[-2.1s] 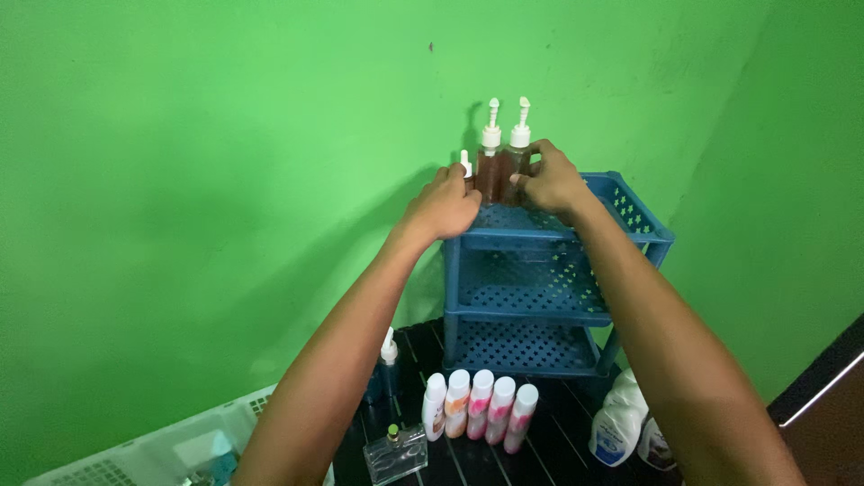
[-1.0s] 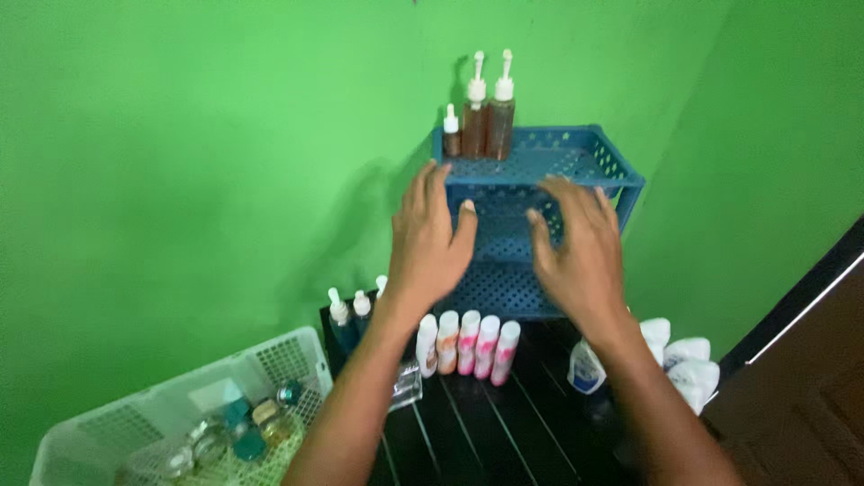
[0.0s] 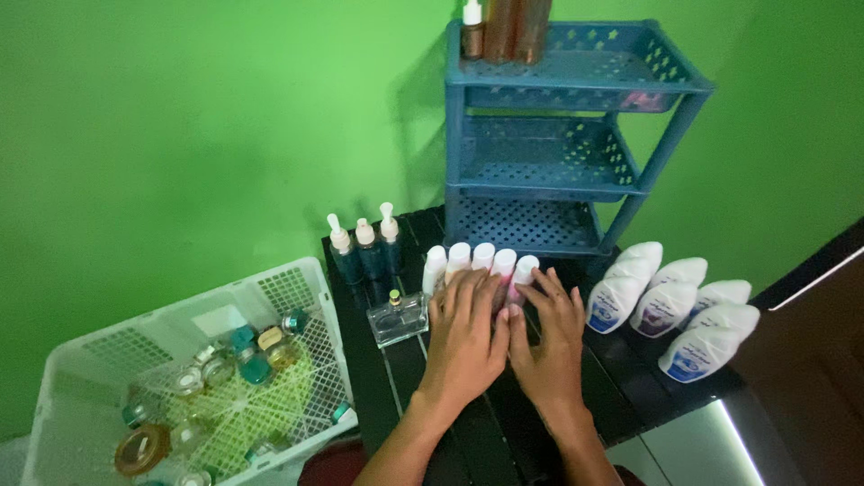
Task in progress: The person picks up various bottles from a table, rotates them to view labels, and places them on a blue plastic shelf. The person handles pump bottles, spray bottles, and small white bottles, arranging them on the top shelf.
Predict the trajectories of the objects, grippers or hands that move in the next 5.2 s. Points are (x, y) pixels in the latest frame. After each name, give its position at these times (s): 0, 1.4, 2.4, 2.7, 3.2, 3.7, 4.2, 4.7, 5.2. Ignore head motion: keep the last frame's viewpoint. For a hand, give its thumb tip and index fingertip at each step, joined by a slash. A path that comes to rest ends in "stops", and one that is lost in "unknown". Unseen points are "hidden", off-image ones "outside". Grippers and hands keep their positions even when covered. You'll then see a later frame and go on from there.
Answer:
teal pump bottle: (346, 258) (346, 258) (337, 263) (338, 263) (328, 256) (468, 268) (564, 280) (571, 276) (544, 256)
left hand: (506, 315)/(495, 274) (336, 265)/(320, 243) (349, 267)/(323, 246) (351, 270)/(324, 250) (346, 263)/(315, 242) (456, 311)/(428, 263) (568, 333)/(581, 283) (554, 330)/(584, 312) (526, 313)/(526, 272)
right hand: (514, 313)/(521, 286) (364, 241)/(357, 208) (344, 235)/(326, 227) (342, 235)/(326, 229) (345, 221)/(324, 210) (532, 239)/(537, 201) (592, 266)/(542, 234) (600, 273)/(560, 249) (558, 281)/(533, 257)

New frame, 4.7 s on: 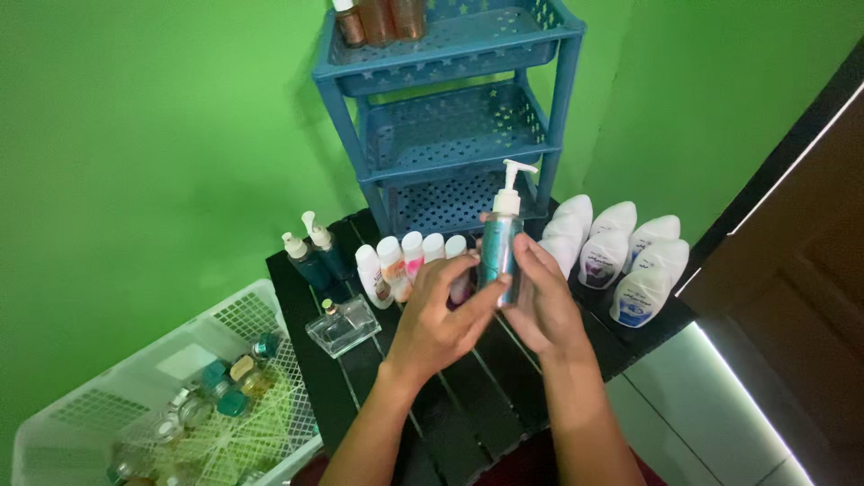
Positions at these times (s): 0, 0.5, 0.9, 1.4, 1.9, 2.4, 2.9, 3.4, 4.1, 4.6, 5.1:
teal pump bottle: (501, 246) (473, 232) (470, 234) (470, 233) (474, 228) (473, 229) (478, 235) (462, 241) (465, 244) (458, 236) (458, 234)
left hand: (492, 303)/(510, 280) (465, 292)/(451, 252) (463, 288)/(452, 257) (462, 288)/(458, 261) (461, 291)/(462, 269) (472, 294)/(465, 269) (465, 289)/(440, 248) (440, 279)/(453, 249) (433, 266)/(461, 262) stops
right hand: (524, 237)/(487, 221) (488, 253)/(464, 235) (491, 248)/(462, 249) (494, 248)/(462, 248) (493, 248)/(469, 225) (492, 249)/(466, 223) (464, 273)/(471, 232) (467, 266)/(467, 231) (454, 276)/(467, 233) (472, 254)/(469, 229) (475, 250)/(466, 227)

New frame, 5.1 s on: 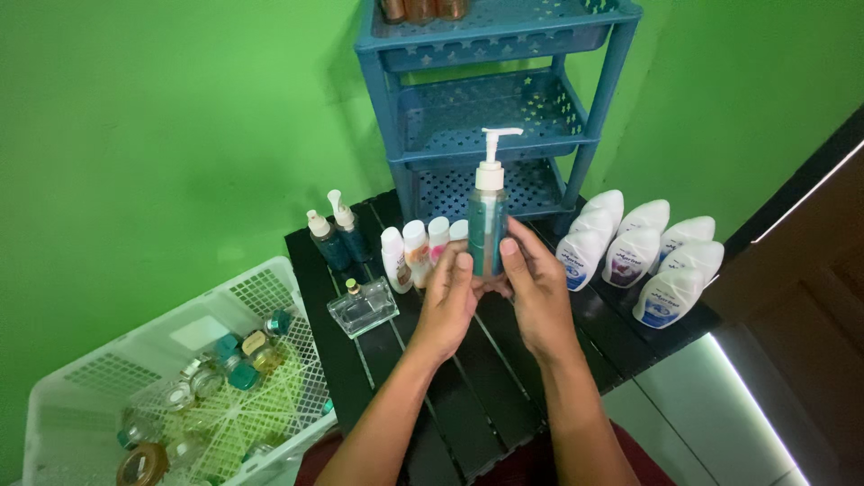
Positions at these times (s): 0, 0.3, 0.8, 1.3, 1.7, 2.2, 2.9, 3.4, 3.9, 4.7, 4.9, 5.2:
teal pump bottle: (487, 223) (483, 223) (481, 223) (476, 219) (497, 226) (499, 228) (496, 227) (524, 227) (523, 225) (527, 224) (523, 223) (519, 221)
left hand: (461, 257)/(486, 250) (458, 252)/(485, 240) (464, 255)/(475, 242) (453, 252)/(478, 241) (472, 261)/(488, 243) (478, 265)/(489, 247) (485, 267)/(469, 236) (516, 291)/(498, 251) (500, 281)/(501, 260) (497, 286)/(505, 270) (499, 282)/(499, 267) (495, 277)/(489, 261)
right hand: (506, 240)/(496, 216) (501, 247)/(498, 218) (497, 251)/(498, 215) (471, 270)/(493, 213) (492, 252)/(504, 221) (492, 257)/(500, 225) (487, 254)/(507, 216) (546, 232)/(525, 206) (544, 234)/(528, 206) (532, 239)/(519, 209) (549, 233)/(518, 212) (538, 238)/(518, 209)

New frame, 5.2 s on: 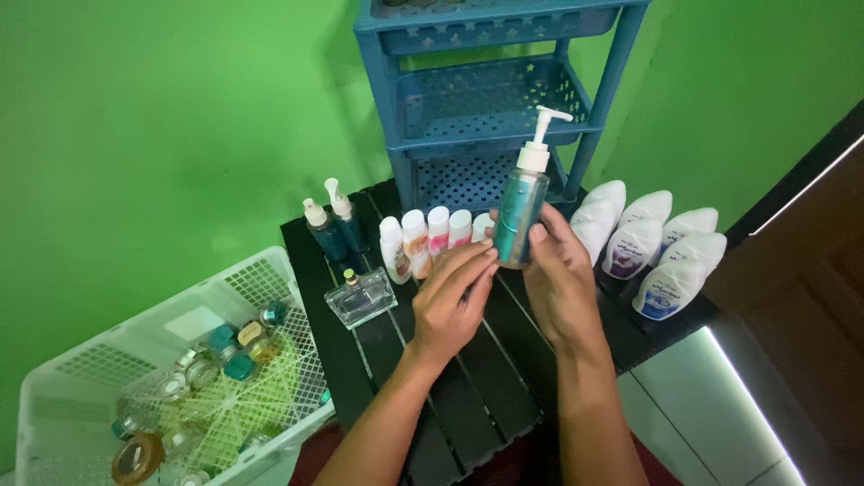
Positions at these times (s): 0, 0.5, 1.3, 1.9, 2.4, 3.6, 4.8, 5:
teal pump bottle: (520, 209) (511, 208) (505, 206) (481, 215) (475, 213) outside outside outside
left hand: (495, 266)/(489, 250) (491, 266)/(487, 249) (479, 260)/(476, 231) (466, 251)/(459, 223) (447, 239)/(447, 213) outside outside outside
right hand: (539, 227)/(519, 197) (516, 247)/(510, 197) (497, 260)/(518, 194) (491, 247)/(501, 204) (469, 251)/(477, 206) (411, 9)/outside (416, 26)/(433, 17) (414, 19)/(434, 15)

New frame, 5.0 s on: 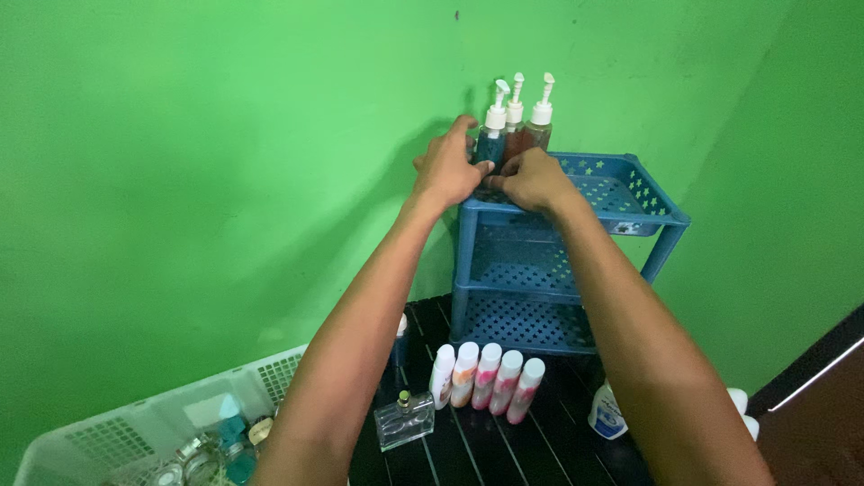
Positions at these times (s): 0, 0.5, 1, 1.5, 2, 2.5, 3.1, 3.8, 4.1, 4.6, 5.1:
teal pump bottle: (490, 149) (479, 171) stops
teal spray bottle: (373, 342) (373, 342) (373, 342) (373, 342) (373, 342) (373, 342) (369, 338) (343, 328) (457, 359) (511, 398) (519, 387)
left hand: (491, 165)/(474, 122) (478, 177)/(457, 144) (488, 323)/(472, 286) (506, 437)/(493, 399) (489, 424)/(479, 391) (375, 341)/(362, 326) (385, 353)/(362, 321) (367, 336)/(350, 319) (471, 384)/(463, 359) (521, 439)/(510, 388) (522, 447)/(500, 377)
right hand: (489, 185)/(503, 181) (513, 153)/(519, 150) (510, 336)/(524, 315) (505, 426)/(517, 399) (506, 418)/(516, 394) (477, 397)/(475, 372) (448, 394)/(448, 369) (469, 401)/(470, 370) (508, 406)/(513, 372) (517, 409)/(525, 371) (523, 396)/(534, 359)

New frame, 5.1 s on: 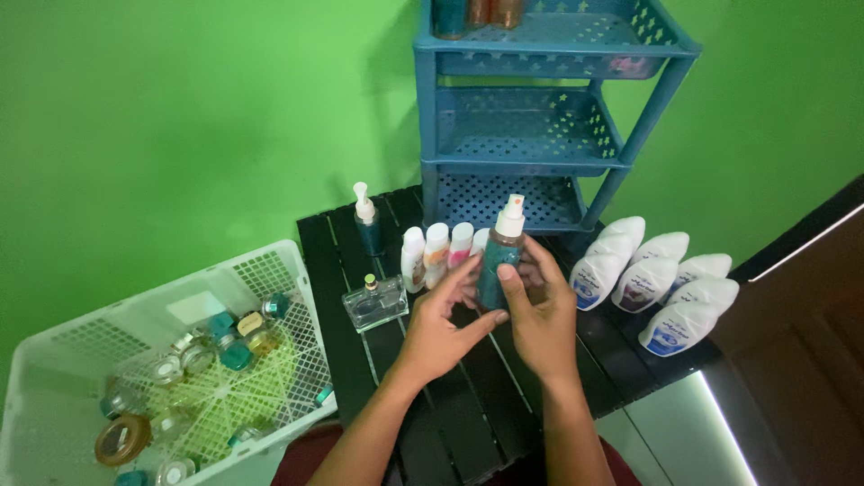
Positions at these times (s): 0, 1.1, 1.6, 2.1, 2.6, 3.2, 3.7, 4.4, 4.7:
teal spray bottle: (498, 262) (517, 256) (492, 245) stops
left hand: (501, 320)/(480, 255) (500, 317)/(492, 278) (477, 303)/(471, 271) (477, 304)/(474, 277) (476, 303)/(473, 280) (480, 306)/(473, 279) (475, 304)/(477, 283) (478, 305)/(474, 285) (477, 305)/(468, 277)
right hand: (502, 270)/(515, 235) (534, 264)/(520, 237) (500, 282)/(489, 255) (505, 289)/(487, 256) (505, 295)/(493, 254) (508, 286)/(488, 261) (508, 293)/(492, 259) (508, 294)/(495, 256) (502, 289)/(498, 254)

